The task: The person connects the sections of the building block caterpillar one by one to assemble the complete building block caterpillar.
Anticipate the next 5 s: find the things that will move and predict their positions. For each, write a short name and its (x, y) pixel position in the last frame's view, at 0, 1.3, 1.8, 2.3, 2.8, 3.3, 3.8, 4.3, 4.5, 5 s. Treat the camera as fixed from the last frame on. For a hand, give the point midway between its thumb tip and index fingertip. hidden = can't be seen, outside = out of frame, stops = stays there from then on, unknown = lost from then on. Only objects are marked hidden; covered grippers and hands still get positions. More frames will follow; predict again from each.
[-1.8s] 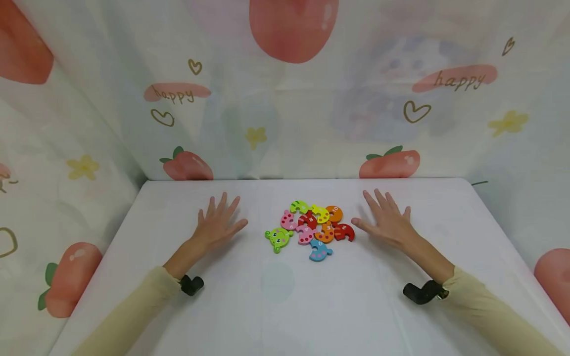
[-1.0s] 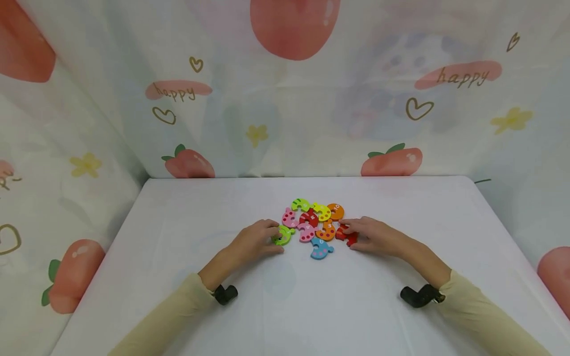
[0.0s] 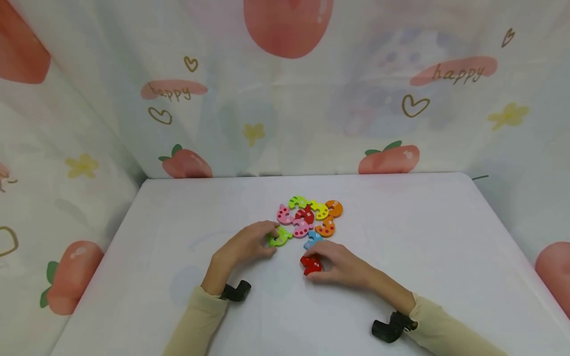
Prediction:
green caterpillar head block: (279, 236) (272, 235) (266, 234) stops
red caterpillar body block: (311, 264) (288, 235) (283, 235) (274, 234) stops
pink dotted body block: (301, 228) (292, 204) stops
blue body block: (313, 240) (305, 210) stops
pink curved dotted body block: (284, 215) (273, 207) stops
left hand: (288, 245) (284, 240) (278, 239) stops
right hand: (316, 267) (291, 236) (286, 235) (278, 234) (281, 233) stops

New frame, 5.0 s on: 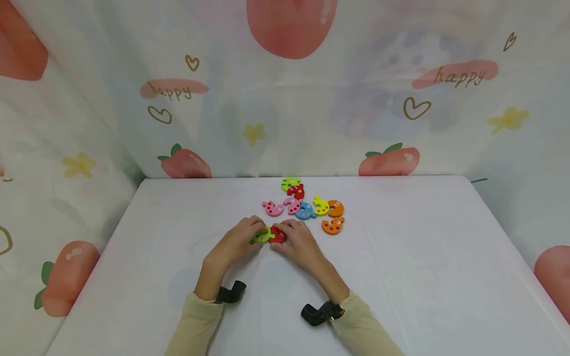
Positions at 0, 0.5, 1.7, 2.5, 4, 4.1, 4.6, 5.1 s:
green caterpillar head block: (264, 235) (261, 233) (259, 227) (259, 230) (245, 224) stops
red caterpillar body block: (278, 235) (274, 237) (276, 235) (272, 237) (255, 235) stops
orange dotted body block: (332, 226) (332, 226) (325, 229) (312, 234) (270, 232) stops
left hand: (276, 239) (279, 239) (289, 241) (285, 240) (267, 236) stops
right hand: (282, 234) (303, 223) (327, 228) (316, 236) (276, 233) (275, 233) (274, 234) (281, 231)

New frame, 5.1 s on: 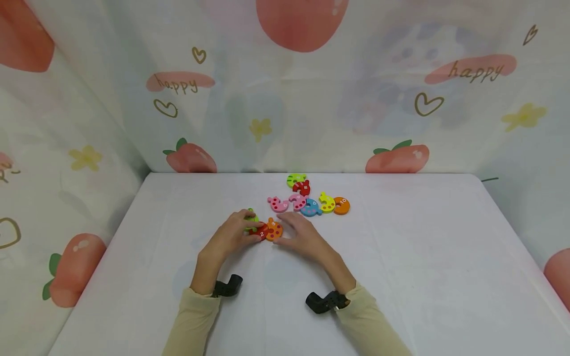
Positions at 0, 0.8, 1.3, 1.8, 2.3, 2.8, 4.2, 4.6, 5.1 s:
green caterpillar head block: (252, 222) (242, 223) (245, 218) (248, 213) (247, 212) (243, 213) (252, 215) stops
orange dotted body block: (273, 231) (275, 230) (272, 229) (270, 229) (264, 231) (263, 229) (263, 237) stops
pink dotted body block: (297, 202) (297, 202) (297, 202) (297, 202) (298, 203) (297, 207) (272, 229) stops
right hand: (286, 228) (315, 216) (314, 218) (311, 216) (307, 207) (306, 210) (278, 230) (279, 233) (309, 212)

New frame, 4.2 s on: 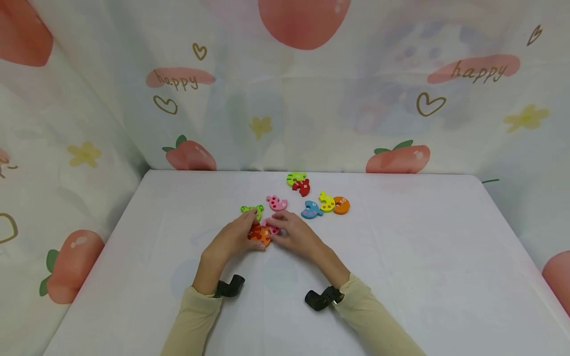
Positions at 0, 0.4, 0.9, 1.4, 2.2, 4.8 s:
lime green body block: (296, 179) (296, 179) (296, 179) (296, 179) (296, 179) (282, 218)
right hand: (278, 229) (278, 232) (308, 211) (334, 205) (316, 185) (285, 221)

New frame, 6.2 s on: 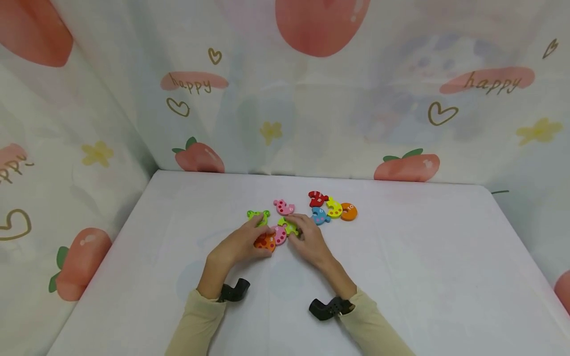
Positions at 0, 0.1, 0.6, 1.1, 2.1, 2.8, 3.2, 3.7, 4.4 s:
blue body block: (320, 216) (320, 216) (320, 216) (317, 218) (312, 225) (302, 239) (301, 238) stops
right hand: (297, 225) (297, 226) (297, 228) (324, 218) (319, 224) (306, 237) stops

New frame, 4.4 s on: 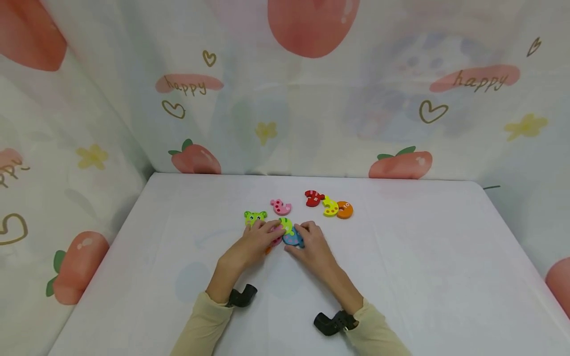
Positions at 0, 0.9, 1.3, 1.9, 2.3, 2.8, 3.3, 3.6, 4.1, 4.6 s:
yellow dotted body block: (330, 207) (330, 207) (330, 207) (330, 207) (329, 208) (328, 210) (327, 210) (326, 214) (324, 223) (322, 231)
left hand: (288, 239) (303, 246) (304, 247) (303, 245) (296, 245) stops
right hand: (300, 235) (321, 235) (335, 223) (341, 210) (337, 212) (336, 216) (335, 217) (333, 219) (331, 230) (327, 236)

